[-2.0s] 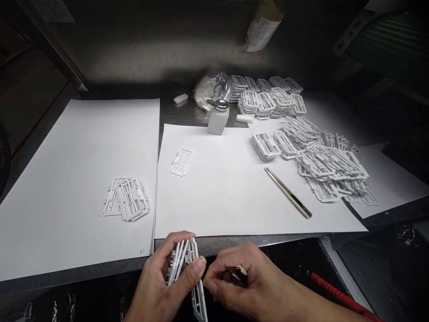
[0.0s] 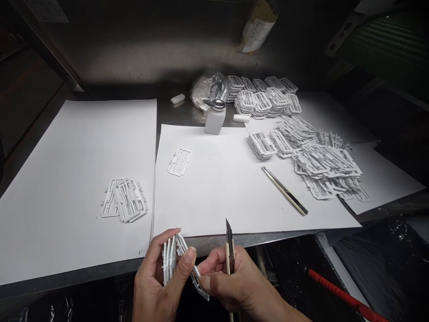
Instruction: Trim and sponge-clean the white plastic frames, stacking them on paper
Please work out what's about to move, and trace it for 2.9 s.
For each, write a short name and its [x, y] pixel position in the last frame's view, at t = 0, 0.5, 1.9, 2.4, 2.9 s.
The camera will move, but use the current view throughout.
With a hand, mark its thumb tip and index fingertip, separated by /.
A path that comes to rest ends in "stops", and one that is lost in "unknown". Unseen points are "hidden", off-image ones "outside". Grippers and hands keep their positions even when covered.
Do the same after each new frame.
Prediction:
metal utility knife: [231, 259] [232, 260] [228, 255] [226, 246] [220, 256]
bunch of white plastic frames: [178, 259] [174, 256] [170, 257] [171, 257] [166, 259]
left hand: [194, 244]/[179, 234] [191, 243]/[176, 231] [189, 240]/[168, 228] [187, 237]/[174, 229] [183, 243]/[173, 223]
right hand: [201, 285]/[205, 277] [199, 285]/[199, 278] [196, 270]/[201, 283] [201, 269]/[206, 275] [190, 290]/[188, 249]

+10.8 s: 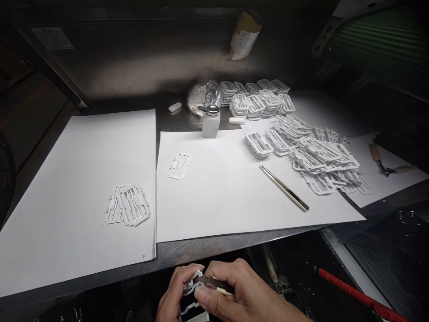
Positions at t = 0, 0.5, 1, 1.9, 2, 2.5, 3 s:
metal utility knife: [218, 285] [241, 260] [235, 270] [170, 225] [171, 236] [179, 255] [179, 259]
bunch of white plastic frames: hidden [181, 300] [180, 311] [92, 281] [99, 275] [118, 277] [118, 283]
white plastic frame: hidden hidden hidden [131, 220] [133, 234] [146, 255] [148, 262]
right hand: [200, 293]/[214, 308] [221, 259]/[237, 272] [217, 273]/[237, 288] [136, 219]/[152, 224] [134, 230]/[154, 235] [141, 254]/[163, 256] [141, 264]/[161, 263]

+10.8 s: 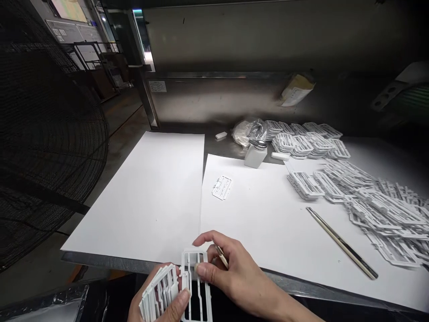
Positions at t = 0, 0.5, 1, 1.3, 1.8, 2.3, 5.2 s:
metal utility knife: [222, 257] [223, 278] [225, 263] [222, 264] [216, 264] [214, 264] [205, 258]
bunch of white plastic frames: hidden hidden [172, 299] [175, 299] [181, 313] outside [172, 284]
white plastic frame: [196, 284] [196, 277] [201, 298] [200, 301] [200, 312] [200, 313] [191, 274]
right hand: [196, 266]/[194, 250] [200, 279]/[196, 266] [194, 281]/[201, 268] [191, 281]/[200, 271] [186, 276]/[196, 277] [188, 273]/[194, 277] [204, 263]/[210, 275]

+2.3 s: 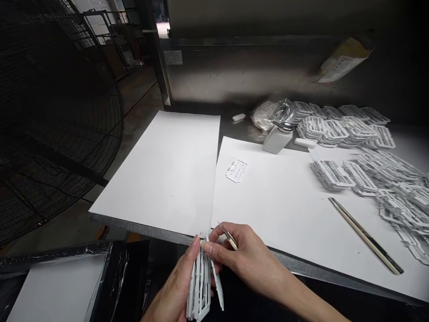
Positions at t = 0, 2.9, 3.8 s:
metal utility knife: [230, 239] [221, 232] [223, 252]
bunch of white plastic frames: [199, 284] [188, 251] [194, 242]
white plastic frame: [217, 277] [206, 245] [198, 196]
left hand: [197, 238]/[213, 243] [210, 250]/[194, 224] [195, 214]/[201, 224]
right hand: [204, 243]/[210, 247] [220, 237]/[226, 248] [205, 266]/[207, 269]

